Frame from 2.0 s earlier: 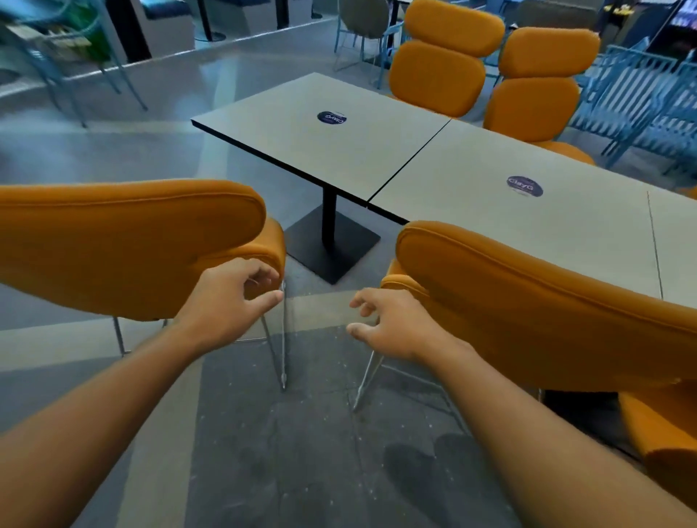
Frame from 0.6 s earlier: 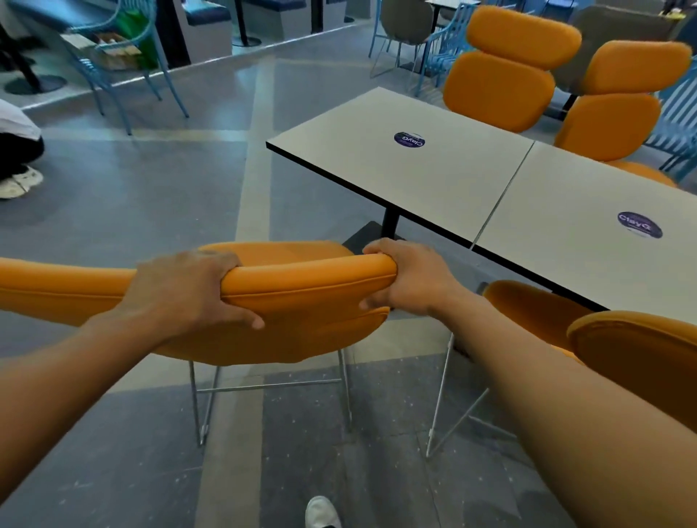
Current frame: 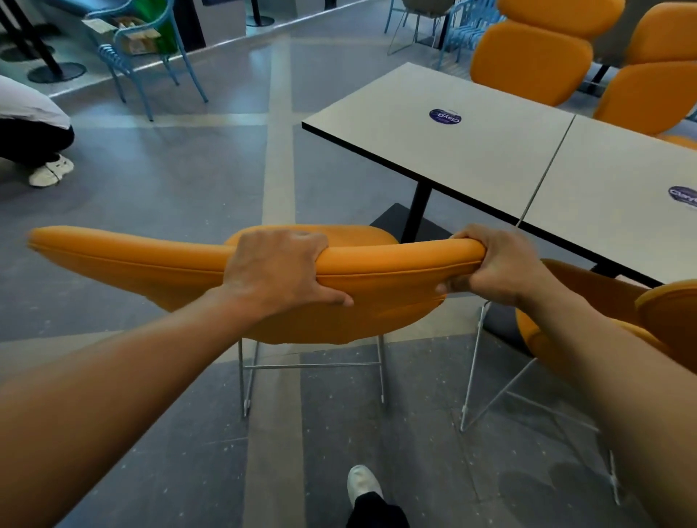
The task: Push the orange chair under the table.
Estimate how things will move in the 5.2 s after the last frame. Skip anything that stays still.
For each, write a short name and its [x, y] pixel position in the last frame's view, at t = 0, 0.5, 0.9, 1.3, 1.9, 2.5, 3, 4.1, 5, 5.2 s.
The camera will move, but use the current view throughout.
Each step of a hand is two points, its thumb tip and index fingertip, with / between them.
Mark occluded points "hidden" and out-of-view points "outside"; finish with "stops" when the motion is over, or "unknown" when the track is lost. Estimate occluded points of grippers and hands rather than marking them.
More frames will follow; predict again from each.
orange padded chair with metal legs: [300, 294] [298, 319] [295, 342] [298, 345] [307, 343] [303, 336] [303, 311] [348, 266] [383, 235] [385, 234]
left hand: [359, 298]/[321, 259] [341, 347]/[307, 294] [318, 399]/[299, 329] [309, 412]/[291, 337] [241, 383]/[233, 295] [192, 347]/[189, 286] [194, 291]/[194, 237] [281, 207]/[276, 172] [359, 155]/[348, 129] [364, 150]/[352, 124]
right hand: [440, 289]/[446, 248] [437, 345]/[452, 301] [427, 409]/[454, 363] [428, 425]/[453, 371] [289, 397]/[342, 351] [269, 367]/[343, 346] [251, 306]/[326, 295] [330, 209]/[376, 213] [409, 147]/[439, 156] [412, 141]/[442, 153]

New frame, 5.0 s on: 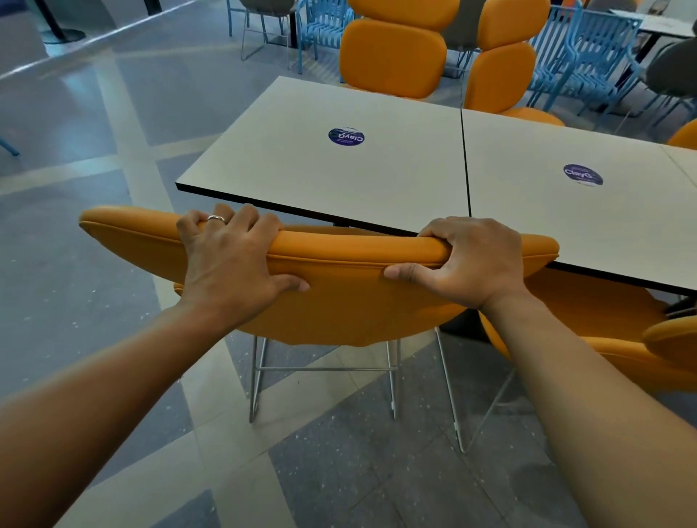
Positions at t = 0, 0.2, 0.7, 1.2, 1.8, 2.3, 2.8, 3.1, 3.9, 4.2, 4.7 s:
left hand: [311, 276]/[275, 234] [313, 264]/[278, 222] [308, 272]/[280, 222] [215, 196]/[210, 196] outside outside [73, 84]/[75, 88] [97, 64]/[98, 67] [151, 21]/[156, 24] [186, 15]/[190, 18] [229, 1]/[232, 4]
right hand: [393, 261]/[417, 243] [389, 247]/[415, 235] [388, 249]/[409, 234] [340, 189]/[341, 191] [107, 127]/[129, 128] [85, 127]/[103, 129] [120, 95]/[133, 98] [132, 76]/[146, 74] [180, 37]/[192, 37] [213, 34]/[224, 35] [254, 21]/[264, 23]

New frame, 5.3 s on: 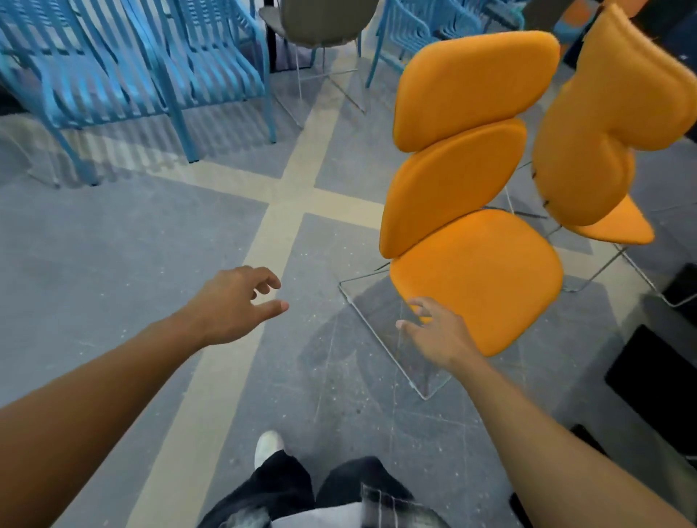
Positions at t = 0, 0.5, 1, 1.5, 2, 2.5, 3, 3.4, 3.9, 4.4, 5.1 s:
orange padded chair with metal legs: [468, 201] [468, 201] [468, 201] [468, 201] [451, 198] [452, 180] [453, 174] [457, 169] [463, 168] [481, 174] [530, 198]
left hand: [287, 303]/[279, 287] [310, 184]/[308, 177] [353, 109]/[353, 107] [362, 75]/[364, 75] [387, 35]/[397, 37] [448, 36]/[498, 20] [457, 32]/[491, 48] [464, 43]/[504, 47] [470, 57]/[502, 59] [491, 72]/[528, 73] [547, 111]/[591, 112]
right hand: [399, 321]/[409, 297] [400, 211]/[417, 208] [446, 89]/[464, 99] [447, 14]/[480, 36] [435, 41]/[473, 37] [436, 45]/[476, 40] [444, 33]/[474, 48] [465, 16]/[466, 60] [473, 30]/[460, 67] [495, 42]/[489, 87] [558, 81]/[549, 128]

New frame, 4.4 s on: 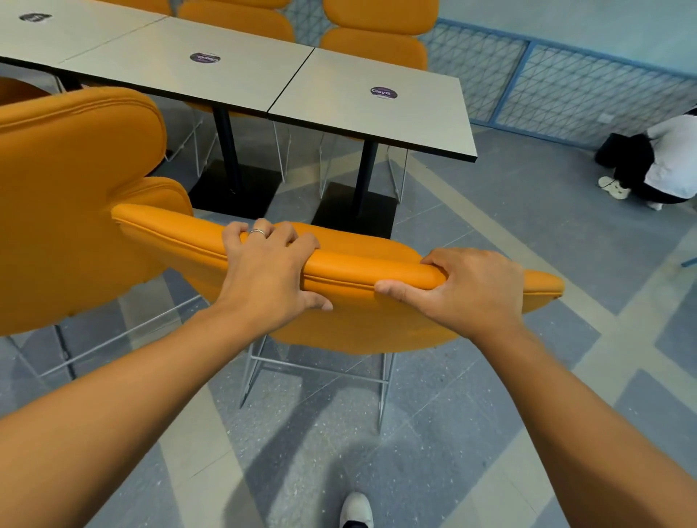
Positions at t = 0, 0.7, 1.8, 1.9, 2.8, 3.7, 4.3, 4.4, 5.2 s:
orange padded chair with metal legs: [332, 305] [343, 252] [360, 212] [363, 207] [371, 180] [375, 175] [382, 172] stops
left hand: [338, 302]/[315, 247] [356, 215]/[338, 173] [387, 125]/[374, 128] [393, 120]/[378, 124] [410, 93]/[394, 99] [412, 94]/[395, 89] [370, 107]/[347, 90] [354, 116]/[333, 94] [68, 172]/[64, 165]
right hand: [387, 282]/[422, 272] [394, 190]/[422, 199] [417, 136]/[440, 152] [422, 130]/[444, 146] [435, 102]/[455, 117] [436, 100]/[455, 114] [411, 111]/[412, 99] [391, 126]/[390, 111] [175, 215]/[180, 200]

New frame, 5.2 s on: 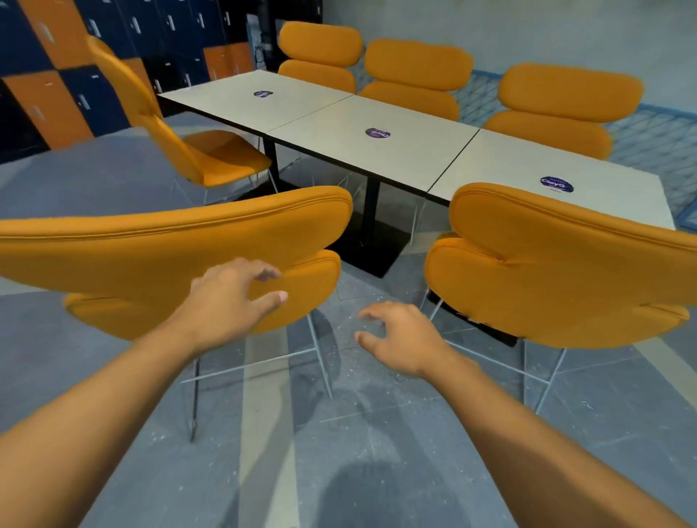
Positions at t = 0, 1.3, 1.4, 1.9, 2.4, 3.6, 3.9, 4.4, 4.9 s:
orange padded chair with metal legs: [196, 278] [161, 250] [156, 251] [110, 276] [50, 306] [64, 268] [86, 244] [136, 199] [140, 177]
left hand: [290, 291]/[283, 274] [164, 246]/[155, 229] [161, 248]/[152, 230] [98, 274]/[113, 249] [7, 306]/[62, 273] [21, 248]/[38, 216] [44, 221]/[61, 195] [105, 179]/[117, 160] [111, 162]/[126, 149]
right hand: [355, 332]/[358, 309] [237, 236]/[269, 210] [234, 238]/[268, 213] [188, 270]/[239, 245] [122, 320]/[187, 294] [58, 245]/[149, 251] [89, 220]/[166, 228] [143, 179]/[201, 190] [147, 164]/[202, 174]

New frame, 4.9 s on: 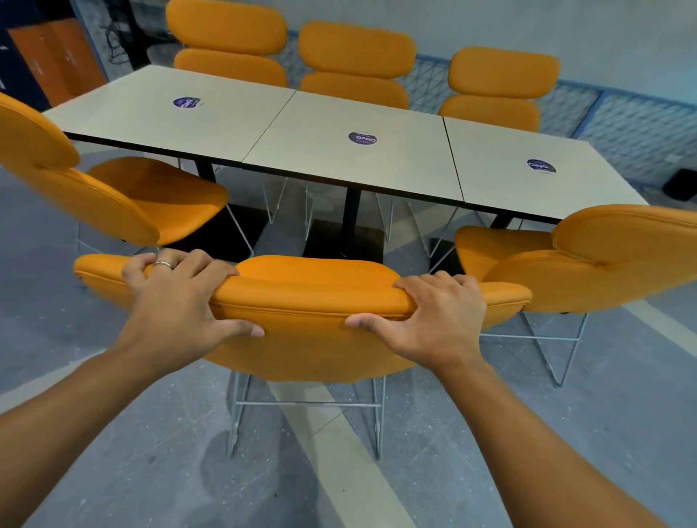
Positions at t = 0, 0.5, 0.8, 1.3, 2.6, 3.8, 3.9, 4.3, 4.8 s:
orange padded chair with metal legs: [307, 327] [280, 305] [279, 288] [290, 261] [332, 201] [342, 197] stops
left hand: [263, 321]/[235, 279] [217, 278]/[205, 239] [217, 247]/[207, 213] [238, 205]/[229, 179] [307, 144]/[293, 129] [307, 145]/[297, 112] [305, 143]/[297, 114] [273, 151]/[265, 130] [154, 177]/[152, 165]
right hand: [354, 313]/[396, 290] [299, 278]/[354, 271] [294, 250]/[346, 249] [303, 212]/[348, 214] [351, 144]/[383, 156] [355, 136]/[379, 147] [358, 136]/[375, 141] [317, 139]/[317, 140] [224, 199]/[229, 202]

